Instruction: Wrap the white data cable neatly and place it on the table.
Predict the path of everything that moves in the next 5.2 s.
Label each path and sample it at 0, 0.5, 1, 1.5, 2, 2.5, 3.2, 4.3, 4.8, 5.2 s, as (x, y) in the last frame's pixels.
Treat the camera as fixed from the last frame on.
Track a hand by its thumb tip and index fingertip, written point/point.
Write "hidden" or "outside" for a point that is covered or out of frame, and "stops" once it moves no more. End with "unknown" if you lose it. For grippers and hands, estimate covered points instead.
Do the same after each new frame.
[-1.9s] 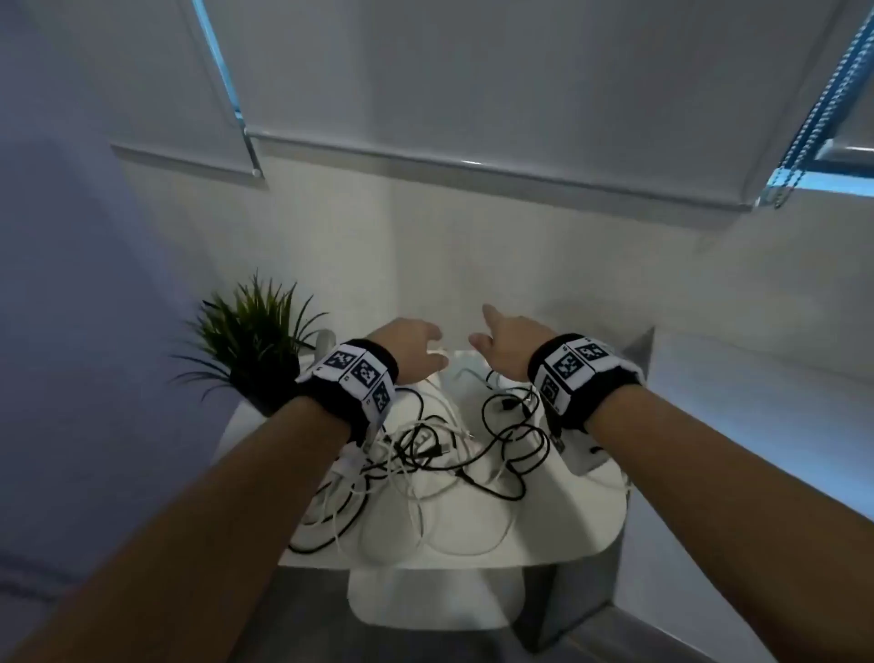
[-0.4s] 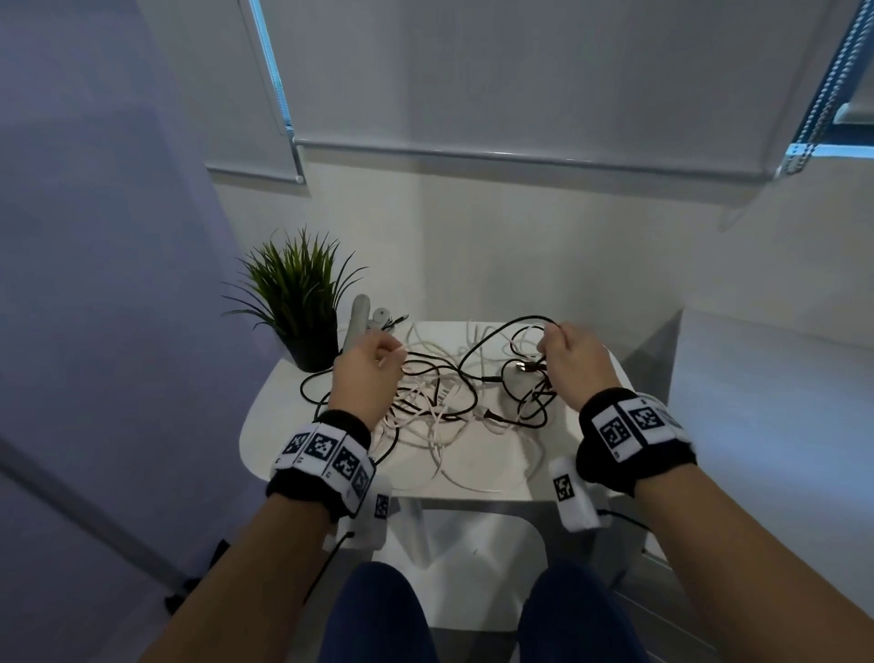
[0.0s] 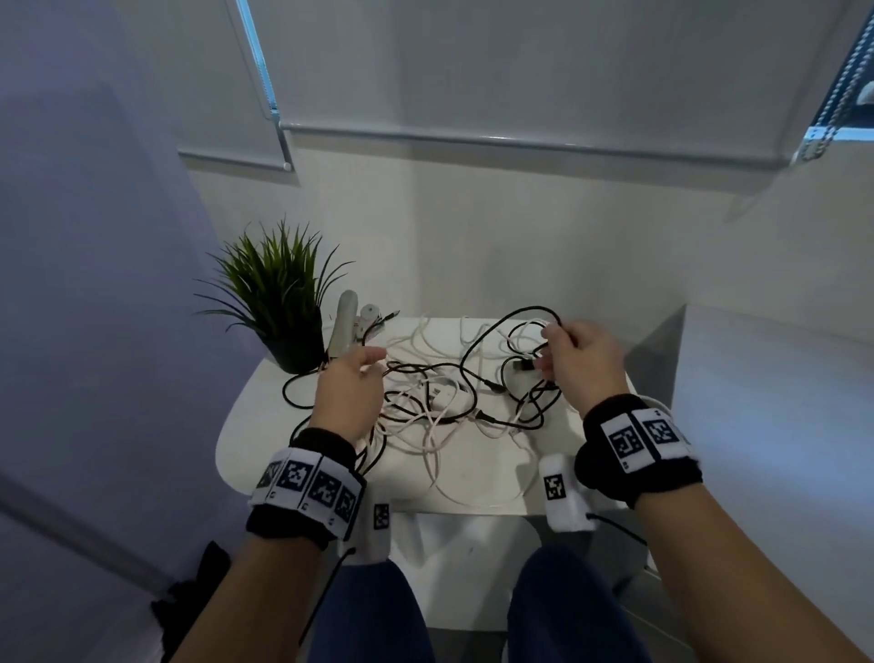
white data cable: (430, 417) (415, 405) (410, 372) (401, 343) (448, 329) (458, 320) (498, 317) (534, 292) (474, 295) (477, 322)
black data cable: (417, 392) (417, 392) (417, 392) (417, 392) (417, 392) (417, 392) (457, 383) (484, 389) (452, 373) (475, 377)
left hand: (372, 361)/(388, 353) (382, 376)/(395, 370) (386, 342)/(393, 343) (357, 318)/(378, 324) (439, 402)/(441, 394) (434, 342)/(439, 348) (466, 383)/(476, 378) (491, 339)/(495, 349) (463, 277)/(474, 277) (475, 374)/(478, 364)
right hand: (548, 326)/(540, 338) (478, 376)/(469, 367) (433, 349)/(435, 361) (445, 318)/(448, 330) (500, 307)/(494, 318) (495, 355)/(499, 370) (486, 359)/(491, 373) (550, 307)/(539, 304) (485, 361)/(489, 365) (510, 340)/(506, 349)

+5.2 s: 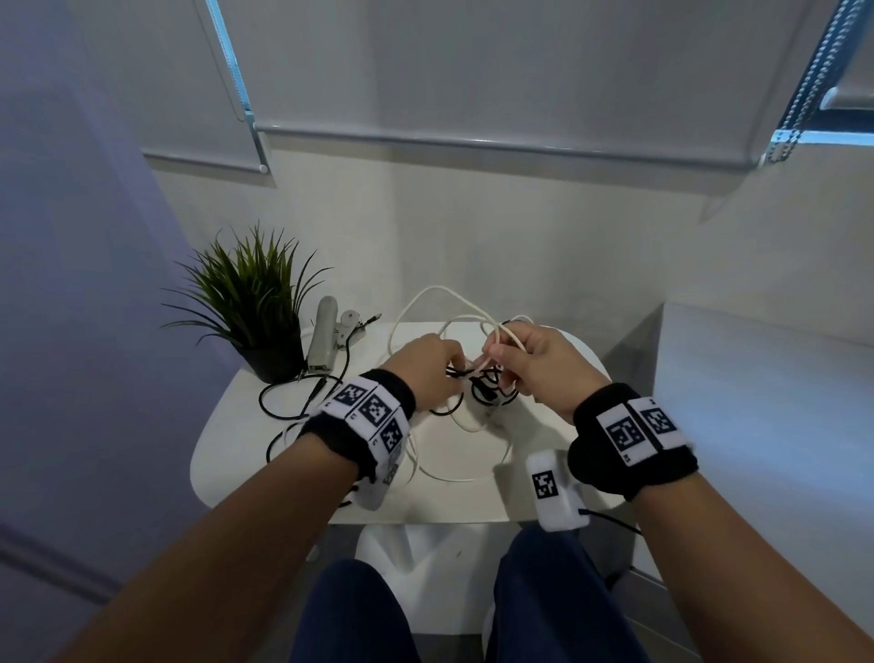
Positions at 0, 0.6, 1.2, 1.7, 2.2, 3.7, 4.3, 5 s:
white data cable: (457, 328) (522, 307) (508, 269) (558, 219) (555, 244) (443, 260) (440, 302) (465, 286)
black data cable: (457, 383) (424, 371) (439, 405) (450, 402) (417, 410) stops
left hand: (457, 380)/(460, 370) (399, 367)/(405, 373) (496, 363)/(481, 364) (491, 366)/(485, 345) (445, 320)/(457, 309) (381, 278)/(389, 263) (399, 259)/(412, 261) (436, 340)/(426, 353)
right hand: (492, 345)/(488, 355) (585, 299)/(569, 302) (566, 247)/(551, 256) (620, 195)/(605, 201) (629, 209)/(610, 211) (502, 278)/(483, 298) (486, 291)/(475, 303) (514, 233)/(501, 249)

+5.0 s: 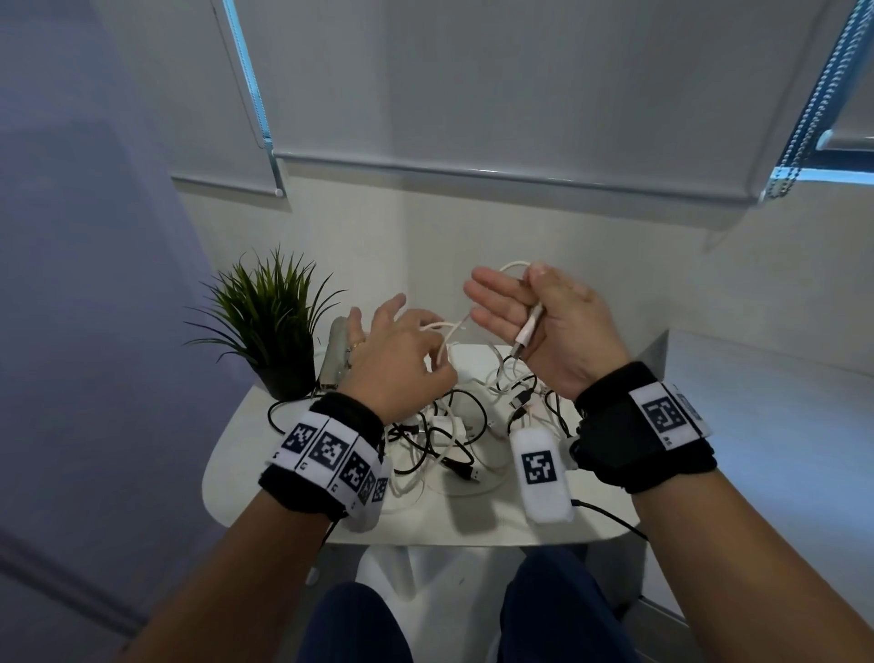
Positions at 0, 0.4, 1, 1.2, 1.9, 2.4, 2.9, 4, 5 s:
white data cable: (478, 312) (486, 335) (440, 314) (468, 309) (528, 274) (544, 219) (526, 194) (521, 218) (461, 279)
left hand: (448, 363)/(438, 376) (452, 385)/(435, 394) (440, 314)/(438, 304) (434, 362)/(429, 363) (453, 320)/(447, 335) (459, 318)/(461, 326) (471, 203)/(476, 210) (441, 286)/(472, 272) (428, 246)/(449, 245)
right hand: (526, 263)/(514, 278) (518, 279)/(517, 286) (474, 302)/(478, 338) (515, 276)/(511, 315) (553, 226)/(527, 237) (532, 187)/(518, 183) (532, 184)/(515, 212) (536, 174)/(504, 190) (481, 241)/(472, 282)

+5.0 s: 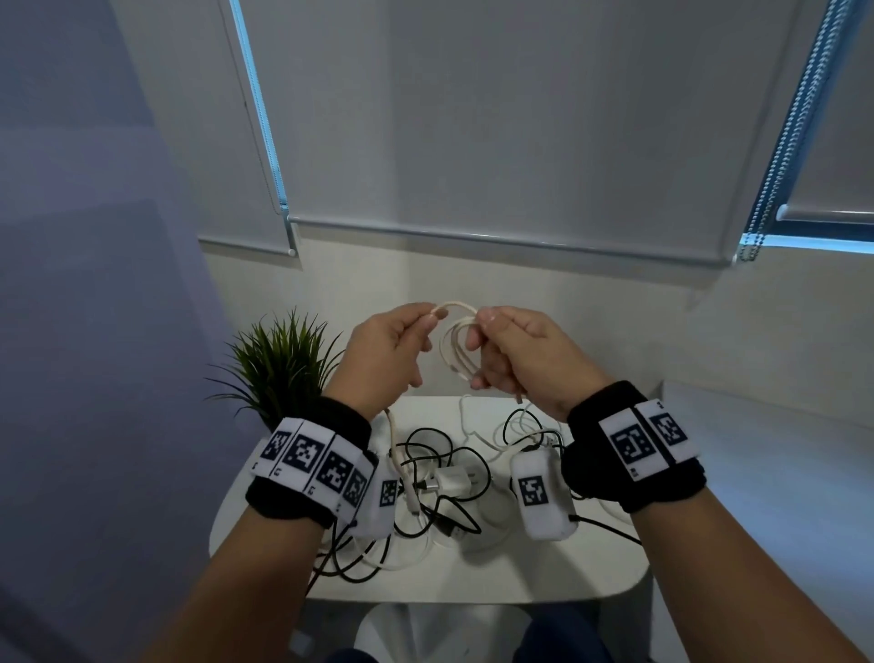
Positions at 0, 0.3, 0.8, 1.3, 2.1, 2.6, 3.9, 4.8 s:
white data cable: (462, 342) (498, 318) (505, 305) (477, 334) (472, 352) (469, 367) (451, 367) (471, 350)
left hand: (432, 312)/(451, 311) (456, 368)/(471, 364) (468, 353)/(468, 371) (440, 322)/(452, 337) (432, 326)/(439, 340) (433, 325)/(441, 345) (423, 315)/(428, 331) (426, 345)/(434, 354)
right hand: (479, 309)/(472, 345) (521, 276)/(504, 306) (494, 311)/(485, 326) (487, 314)/(470, 332) (474, 344)/(466, 365) (473, 354)/(471, 349) (463, 359)/(447, 368) (490, 346)/(484, 360)

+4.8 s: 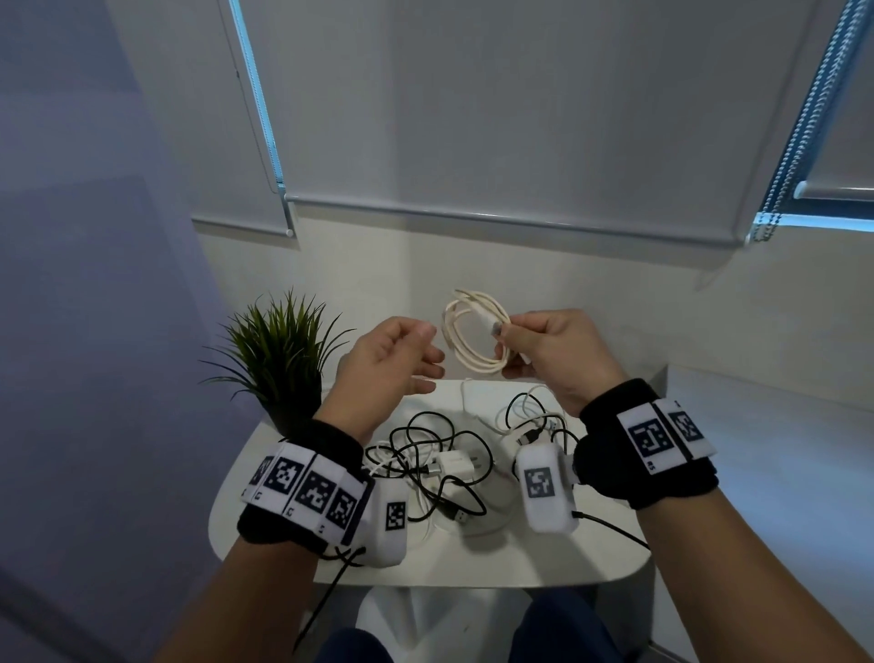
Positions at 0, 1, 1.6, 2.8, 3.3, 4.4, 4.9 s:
white data cable: (475, 332) (443, 365) (459, 354) (454, 367) (468, 369) (464, 352) (466, 360)
left hand: (428, 327)/(437, 336) (417, 324)/(415, 322) (455, 333)/(435, 314) (435, 378)/(442, 369) (411, 317)/(417, 318) (445, 338)/(441, 334) (464, 365)/(469, 375)
right hand: (494, 328)/(489, 342) (460, 366)/(449, 367) (476, 348)/(470, 365) (477, 356)/(466, 366) (493, 367)/(476, 367) (480, 347)/(467, 346) (486, 345)/(473, 349)

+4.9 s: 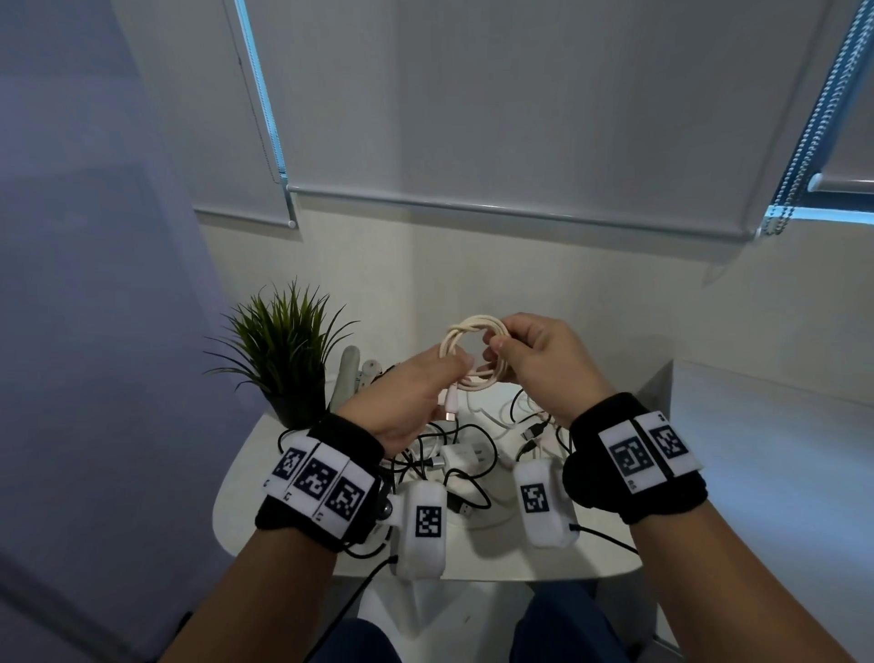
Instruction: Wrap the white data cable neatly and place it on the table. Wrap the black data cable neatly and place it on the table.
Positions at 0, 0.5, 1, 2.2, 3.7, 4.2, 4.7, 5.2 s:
white data cable: (472, 353) (467, 348) (470, 353) (462, 344) (407, 375) (290, 459) (237, 505) (268, 496)
black data cable: (448, 462) (448, 462) (448, 462) (448, 462) (448, 462) (448, 462) (448, 462) (302, 475)
left hand: (470, 358)/(476, 368) (451, 360)/(437, 362) (439, 367)/(446, 360) (451, 349)/(444, 356) (390, 385)/(378, 362) (258, 463)/(252, 454) (209, 505)/(210, 503) (243, 489)/(249, 490)
right hand: (492, 338)/(480, 342) (487, 354)/(480, 353) (489, 359)/(482, 352) (477, 348)/(465, 340) (424, 373)/(425, 362) (305, 465)/(307, 448) (273, 526)/(269, 540) (296, 485)/(315, 490)

